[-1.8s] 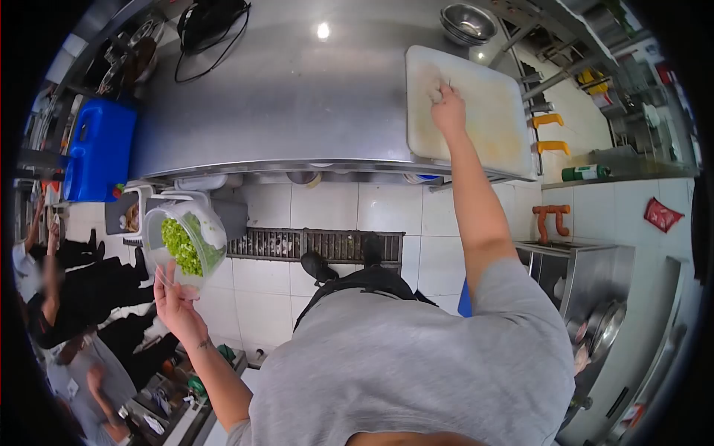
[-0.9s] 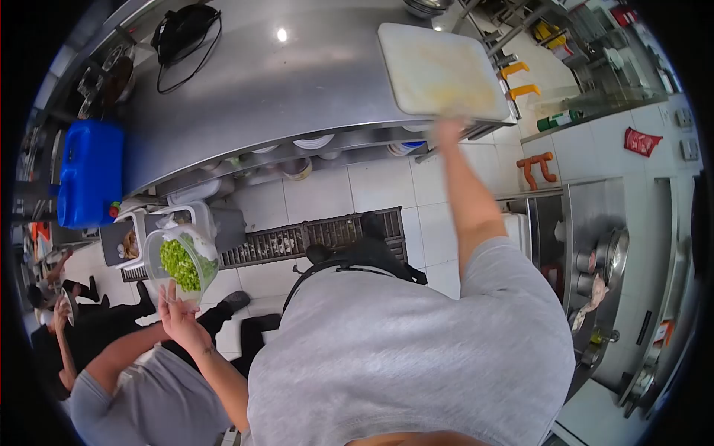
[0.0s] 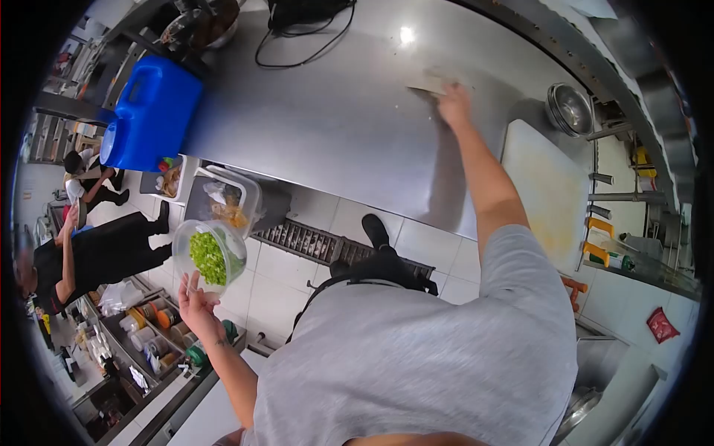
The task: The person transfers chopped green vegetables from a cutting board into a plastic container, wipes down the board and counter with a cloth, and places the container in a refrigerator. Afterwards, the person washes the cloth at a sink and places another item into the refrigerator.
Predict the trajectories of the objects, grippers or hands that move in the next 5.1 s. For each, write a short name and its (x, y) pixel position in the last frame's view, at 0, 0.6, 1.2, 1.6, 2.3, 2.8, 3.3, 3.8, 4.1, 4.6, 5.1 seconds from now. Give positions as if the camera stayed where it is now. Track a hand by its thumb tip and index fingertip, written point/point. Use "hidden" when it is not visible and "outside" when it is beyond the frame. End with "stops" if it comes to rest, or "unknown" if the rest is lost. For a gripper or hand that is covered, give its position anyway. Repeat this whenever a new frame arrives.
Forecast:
clear round container of chopped greens: (209, 255) (213, 223) (220, 234) (211, 240) (193, 248) (164, 305) (119, 302) (99, 323) (80, 300) (76, 308) (73, 318)
beige wiping cloth: (437, 83) (436, 67) (279, 155) (405, 46) (233, 134) (189, 171) hidden hidden hidden hidden hidden
left hand: (195, 287)/(185, 273) (199, 256)/(189, 246) (207, 266)/(197, 258) (202, 276)/(190, 266) (184, 284)/(172, 272) (165, 329)/(156, 318) (122, 320)/(118, 313) (104, 335)/(104, 335) (83, 310)/(84, 310) (78, 317)/(80, 311) (75, 324)/(76, 321)
right hand: (439, 98)/(444, 90) (452, 81)/(458, 66) (298, 159)/(292, 153) (421, 72)/(420, 57) (250, 142)/(242, 138) (184, 201)/(169, 178) (114, 240)/(118, 230) (90, 312)/(98, 309) (72, 291)/(78, 290) (70, 302)/(75, 301) (65, 316)/(69, 317)

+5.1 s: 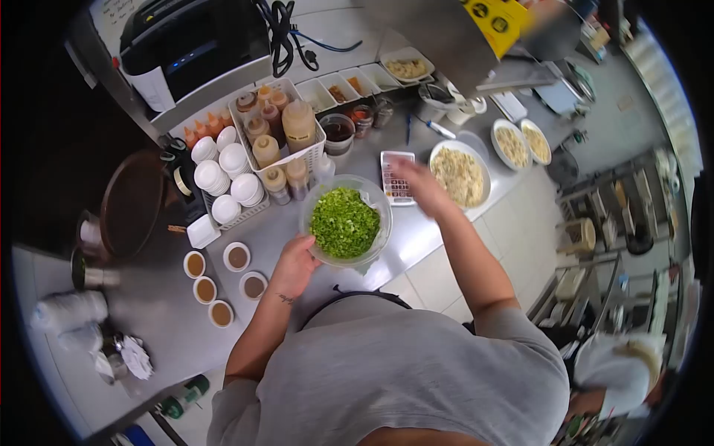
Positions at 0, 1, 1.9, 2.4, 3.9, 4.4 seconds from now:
clear round container of chopped greens: (346, 221) (301, 252) (267, 277) (272, 268) (309, 263) (313, 262)
small white rectangular tub: (316, 96) (328, 91) (322, 236) (309, 237) (326, 231) (326, 231)
left hand: (309, 237)/(325, 227) (285, 283)/(286, 268) (258, 304)/(249, 296) (270, 293)/(246, 292) (319, 252)/(262, 282) (322, 254)/(265, 287)
right hand: (392, 166)/(385, 158) (347, 100)/(346, 95) (336, 247)/(331, 241) (314, 237)/(312, 230) (339, 254)/(332, 251) (334, 247)/(325, 246)

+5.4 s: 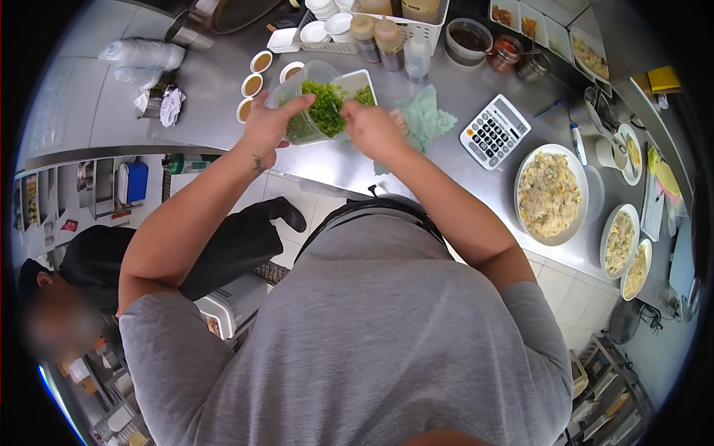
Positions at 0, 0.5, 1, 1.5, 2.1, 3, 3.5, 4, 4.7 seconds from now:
clear round container of chopped greens: (312, 105) (308, 104) (276, 113) (314, 118) (333, 102) (356, 127) (376, 140) (336, 129) (310, 133)
small white rectangular tub: (357, 93) (357, 93) (347, 96) (453, 33) outside (475, 1) (475, 1) (475, 1) hidden
clear round plastic lid: (595, 192) (595, 192) (595, 192) (595, 192) (595, 192) (585, 192) (623, 207) (342, 122) (328, 132)
green and pink cloths: (422, 120) (422, 120) (422, 120) (422, 120) (422, 120) (422, 120) (422, 120) (422, 120) (391, 134)
left hand: (312, 98)/(265, 98) (298, 97)/(261, 101) (239, 133)/(272, 122) (275, 121)/(301, 117) (294, 100)/(318, 102) (317, 129)/(334, 130) (340, 145)/(351, 140) (299, 137)/(317, 134) (289, 145)/(298, 132)
right hand: (353, 121)/(349, 112) (359, 123)/(358, 114) (349, 124)/(369, 83) (439, 51)/(483, 24) outside (591, 223)/(587, 226) (624, 230)/(636, 231) (366, 166)/(349, 152) (382, 107)/(395, 85)

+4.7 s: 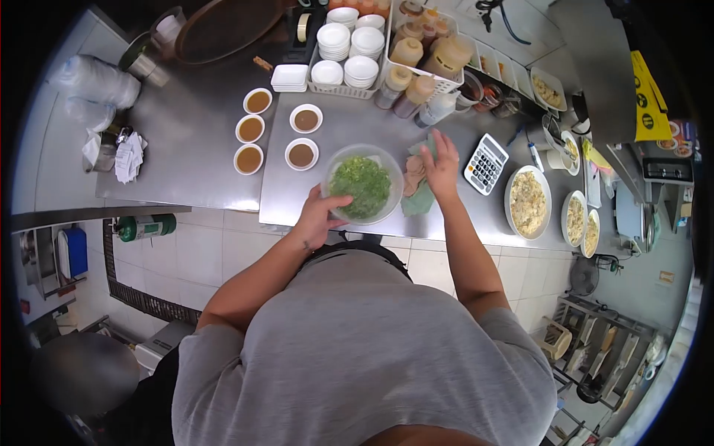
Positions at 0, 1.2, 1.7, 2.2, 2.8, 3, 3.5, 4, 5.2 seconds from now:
clear round container of chopped greens: (363, 185) (146, 285) (92, 286) (56, 283) (41, 285) (41, 273) (29, 229) (30, 195) (43, 146)
clear round plastic lid: (363, 182) (147, 282) (95, 284) (58, 281) (44, 286) (43, 273) (31, 229) (31, 194) (45, 145)
green and pink cloths: (418, 178) (145, 208) (99, 265) (58, 278) (41, 269) (39, 253) (51, 205) (32, 197) hidden
left hand: (351, 200)/(336, 183) (143, 289)/(149, 293) (90, 297)/(96, 298) (53, 293)/(58, 293) (40, 293)/(43, 287) (39, 282)/(42, 275) (27, 236)/(30, 231) (27, 198)/(31, 196) (40, 145)/(44, 145)
right hand: (414, 155)/(424, 135) (157, 214)/(146, 209) (89, 273)/(98, 265) (55, 279)/(58, 273) (37, 274)/(41, 270) (36, 256)/(41, 249) (49, 205)/(52, 200) (31, 195)/(33, 192) unknown

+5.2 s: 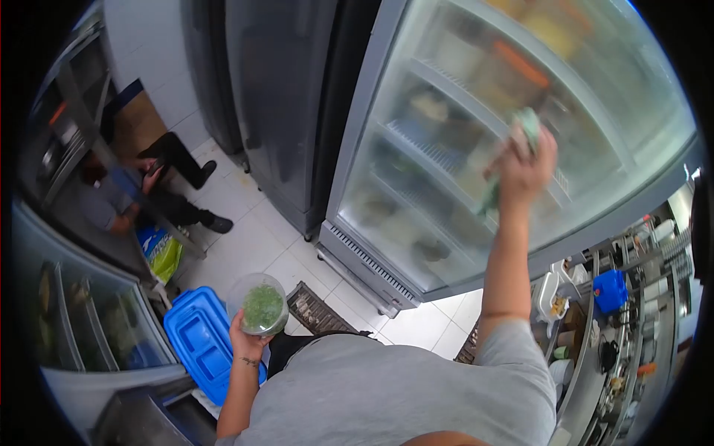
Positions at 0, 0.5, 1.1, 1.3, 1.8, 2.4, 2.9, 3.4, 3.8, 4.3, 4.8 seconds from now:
clear round container of chopped greens: (259, 306) (256, 205) (339, 104) (451, 27) (603, 69) hidden hidden hidden hidden hidden hidden
clear round plastic lid: (258, 303) (257, 204) (339, 103) (452, 25) (609, 54) hidden hidden hidden hidden hidden hidden
green and pink cloths: (515, 145) (379, 35) (206, 95) (180, 130) (177, 166) (225, 65) (385, 377) outside outside outside hidden
glass refrigerator door: (502, 145) (465, 124) (327, 8) outside (584, 40) (461, 62) (511, 141) hidden hidden hidden hidden
left hand: (242, 312)/(254, 306) (236, 201)/(251, 205) (314, 99)/(331, 97) (416, 14)/(443, 18) (600, 33)/(569, 49) outside (326, 267)/(345, 244) outside outside outside unknown
right hand: (518, 136)/(529, 122) (360, 8)/(376, 7) (196, 99)/(218, 72) (159, 138)/(191, 117) (200, 170)/(183, 177) (233, 72)/(241, 55) (384, 379)/(401, 380) outside outside outside unknown

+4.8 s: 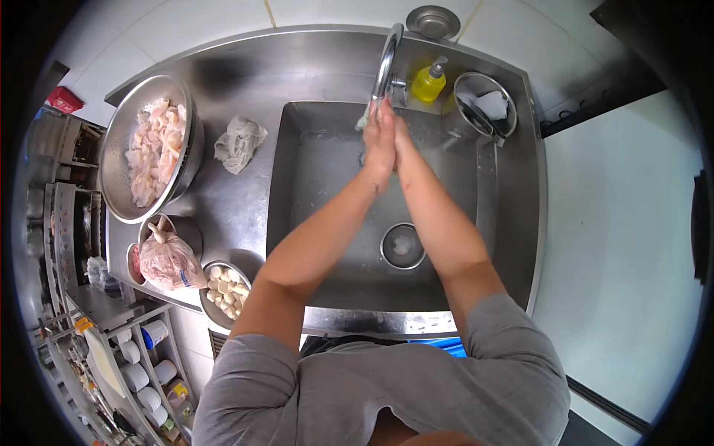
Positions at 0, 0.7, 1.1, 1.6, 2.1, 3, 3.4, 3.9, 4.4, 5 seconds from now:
green and pink cloths: (366, 118) (351, 130) (351, 128) (361, 124) (362, 136) (356, 129) (364, 144) (380, 138) (375, 139) (363, 220)
left hand: (379, 109)/(378, 103) (362, 129)/(374, 133) (353, 119)/(367, 119) (346, 114)/(368, 115) (353, 121)/(361, 122) (342, 119)/(360, 120) (357, 133)/(366, 128) (368, 137)/(377, 129) (363, 128)/(375, 124) (393, 264)/(399, 260)
right hand: (388, 96)/(370, 106) (337, 135)/(351, 134) (343, 127)/(351, 127) (333, 140)/(346, 130) (357, 121)/(368, 118) (346, 125)/(347, 116) (346, 124)/(354, 136) (394, 110)/(397, 103) (405, 111)/(408, 107) (328, 213)/(319, 209)

